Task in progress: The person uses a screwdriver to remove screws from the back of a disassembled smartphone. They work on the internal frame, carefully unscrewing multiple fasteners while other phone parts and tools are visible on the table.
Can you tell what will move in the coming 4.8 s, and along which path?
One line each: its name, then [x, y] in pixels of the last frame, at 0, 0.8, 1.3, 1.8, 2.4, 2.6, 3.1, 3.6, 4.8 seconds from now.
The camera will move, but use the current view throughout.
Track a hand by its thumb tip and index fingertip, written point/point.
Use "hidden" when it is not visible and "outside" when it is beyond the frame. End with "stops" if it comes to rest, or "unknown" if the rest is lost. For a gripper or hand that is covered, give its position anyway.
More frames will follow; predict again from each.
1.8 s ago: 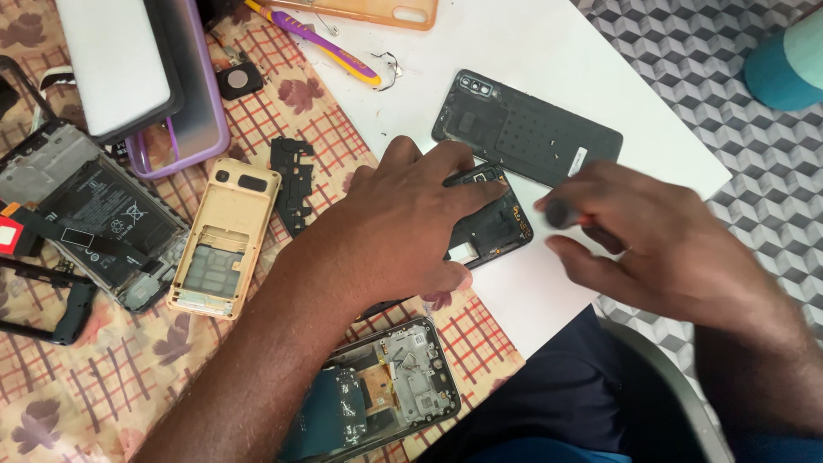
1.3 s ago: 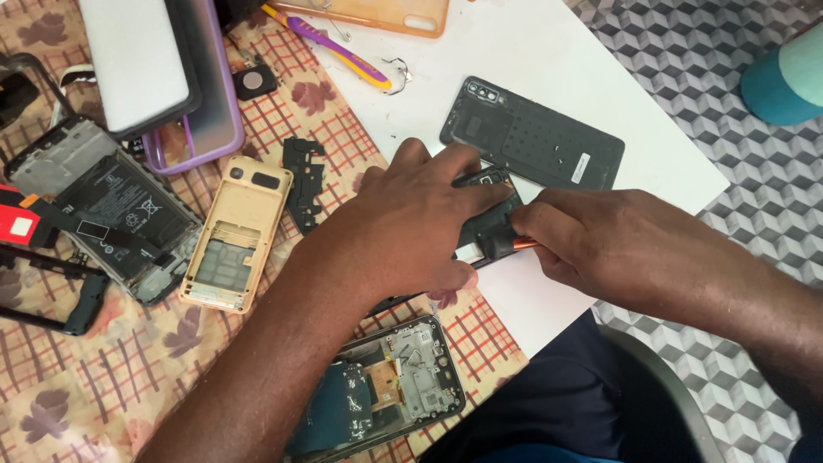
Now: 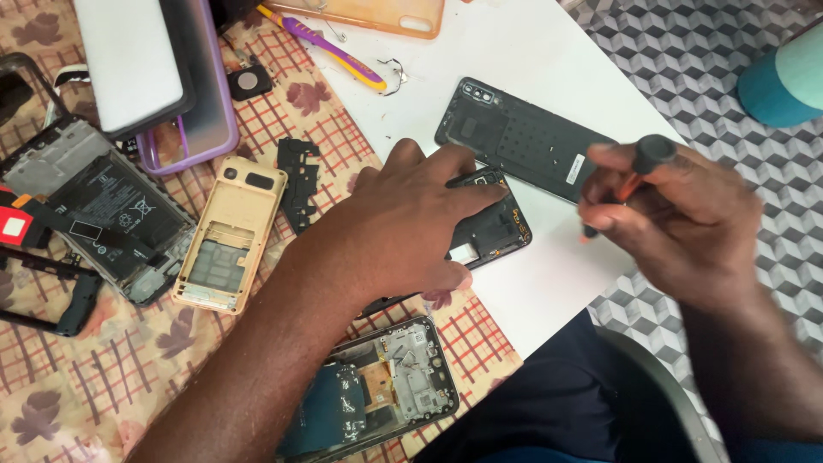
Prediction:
orange and black precision screwdriver: [625, 188] [614, 190] [619, 196] [620, 203] [613, 196] [616, 193] [610, 191] [616, 202] [609, 211]
left hand: [438, 297]/[499, 194] [445, 296]/[499, 197] [447, 296]/[501, 197] [454, 298]/[502, 197] [453, 299]/[502, 194] [454, 299]/[502, 196] [449, 298]/[498, 196] [449, 297]/[500, 196] [460, 299]/[502, 194]
right hand: [584, 207]/[592, 150] [586, 214]/[690, 159] [593, 211]/[692, 162] [602, 216]/[696, 177] [565, 225]/[674, 164] [575, 215]/[682, 160] [579, 227]/[657, 164] [578, 234]/[667, 175] [578, 253]/[654, 190]

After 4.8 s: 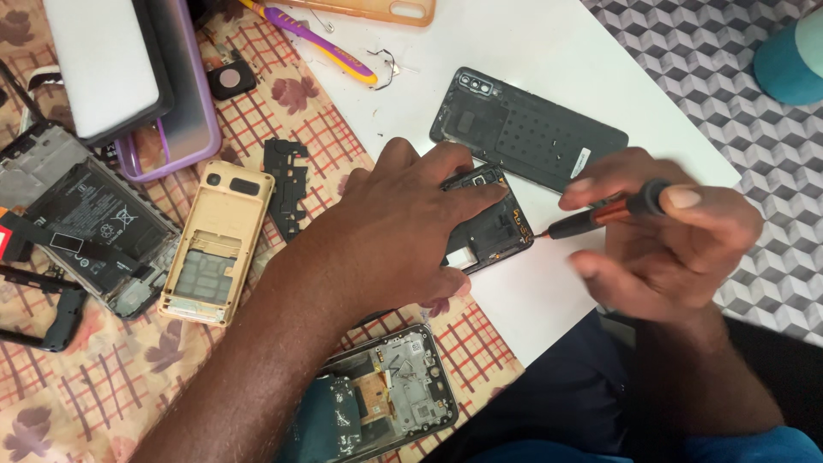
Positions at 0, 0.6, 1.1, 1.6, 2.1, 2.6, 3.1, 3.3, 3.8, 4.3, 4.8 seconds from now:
right hand: [575, 256]/[655, 192] [592, 223]/[679, 168] [596, 217]/[665, 164] [583, 227]/[666, 179] [576, 234]/[673, 173] [576, 241]/[667, 180] [576, 237]/[675, 180] [583, 230]/[661, 177] [573, 234]/[678, 178] [569, 243]/[665, 190] [582, 232]/[670, 175]

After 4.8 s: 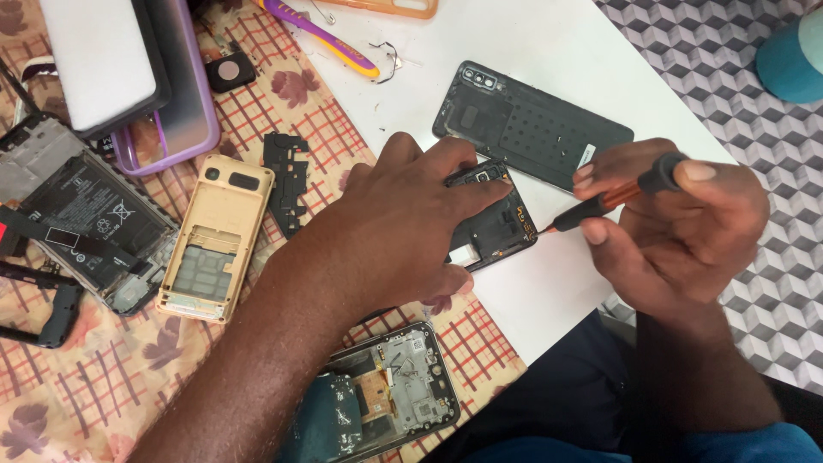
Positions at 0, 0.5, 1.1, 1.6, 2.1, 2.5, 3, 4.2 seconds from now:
right hand: [586, 230]/[678, 172] [583, 237]/[673, 170] [587, 223]/[670, 158] [584, 235]/[677, 174] [579, 224]/[680, 167] [589, 227]/[673, 167] [577, 242]/[677, 176] [595, 219]/[671, 153]

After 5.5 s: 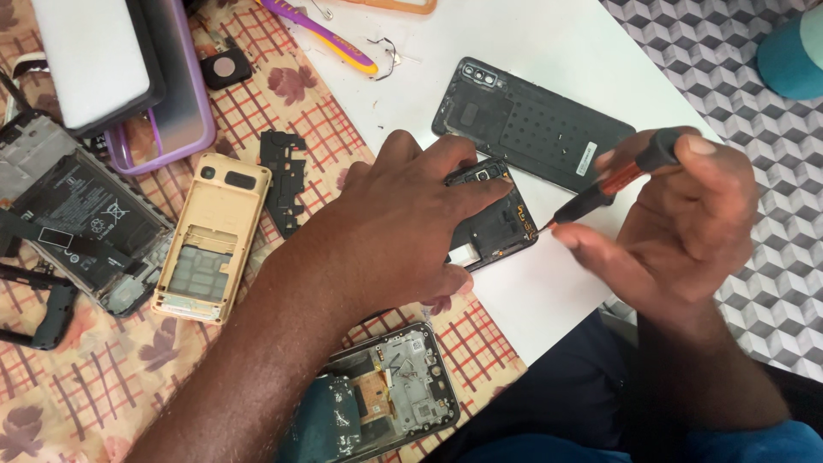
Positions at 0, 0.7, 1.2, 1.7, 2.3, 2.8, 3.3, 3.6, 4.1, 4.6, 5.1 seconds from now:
orange and black precision screwdriver: [613, 184] [613, 187] [616, 185] [617, 189] [627, 190] [622, 190] [623, 205] [626, 198] [620, 211] [617, 225] [616, 212]
right hand: [569, 227]/[686, 138] [572, 225]/[683, 146] [579, 217]/[682, 149] [578, 223]/[682, 144] [575, 212]/[702, 154] [581, 218]/[698, 163] [588, 225]/[694, 186] [577, 226]/[697, 173] [570, 237]/[682, 194] [578, 236]/[684, 186] [560, 233]/[673, 194]

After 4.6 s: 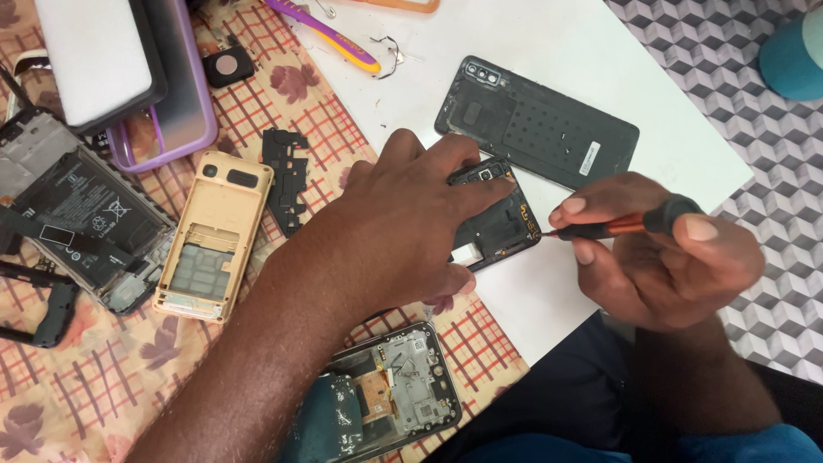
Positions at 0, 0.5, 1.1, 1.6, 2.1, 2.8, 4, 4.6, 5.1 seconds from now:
orange and black precision screwdriver: [621, 226] [620, 213] [624, 201] [623, 205] [617, 217] [618, 211] [572, 230] [519, 244] [616, 182]
left hand: [457, 302]/[505, 187] [459, 302]/[503, 190] [457, 304]/[502, 193] [453, 302]/[504, 189] [455, 301]/[503, 190] [455, 303]/[502, 192] [441, 302]/[501, 193] [438, 306]/[497, 198] [443, 299]/[506, 191]
right hand: [581, 236]/[692, 187] [563, 233]/[681, 195] [580, 225]/[689, 181] [578, 235]/[685, 186] [569, 259]/[676, 202] [580, 236]/[685, 190] [549, 261]/[553, 222] [543, 274]/[533, 221] [584, 222]/[570, 176]

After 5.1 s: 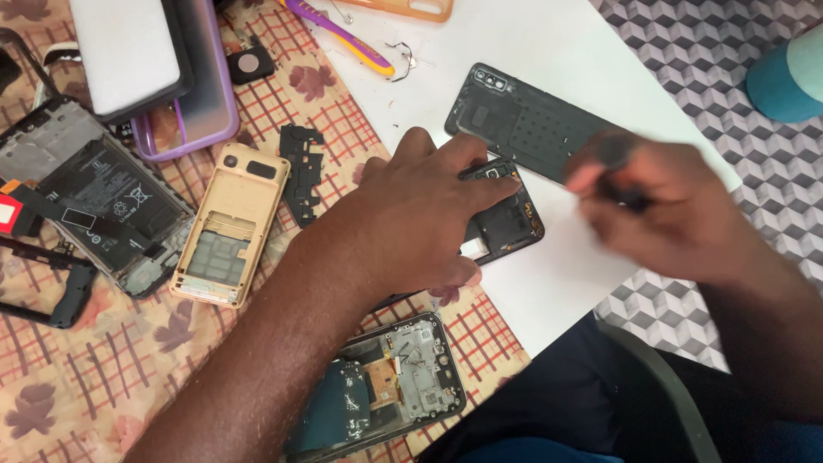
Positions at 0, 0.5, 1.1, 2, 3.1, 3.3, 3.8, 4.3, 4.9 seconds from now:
orange and black precision screwdriver: [617, 177] [649, 189] [647, 199] [644, 216] [674, 168] [638, 165] [646, 176] [629, 183] [540, 145]
black smartphone with back cover removed: [490, 220] [491, 220] [489, 219] [489, 220] [484, 233] [479, 244] [472, 241] [466, 244] [467, 235]
left hand: [450, 291]/[511, 188] [457, 291]/[511, 188] [468, 294]/[511, 187] [464, 293]/[510, 187] [460, 298]/[513, 161] [444, 311]/[517, 195] [433, 308]/[462, 193] [439, 317]/[466, 198] [432, 310]/[458, 187]
right hand: [587, 216]/[574, 172] [620, 207]/[636, 156] [615, 218]/[720, 154] [612, 220]/[715, 171] [635, 182]/[755, 106] [623, 177]/[726, 106] [620, 195]/[733, 125] [608, 203]/[716, 137] [537, 167]/[593, 92]

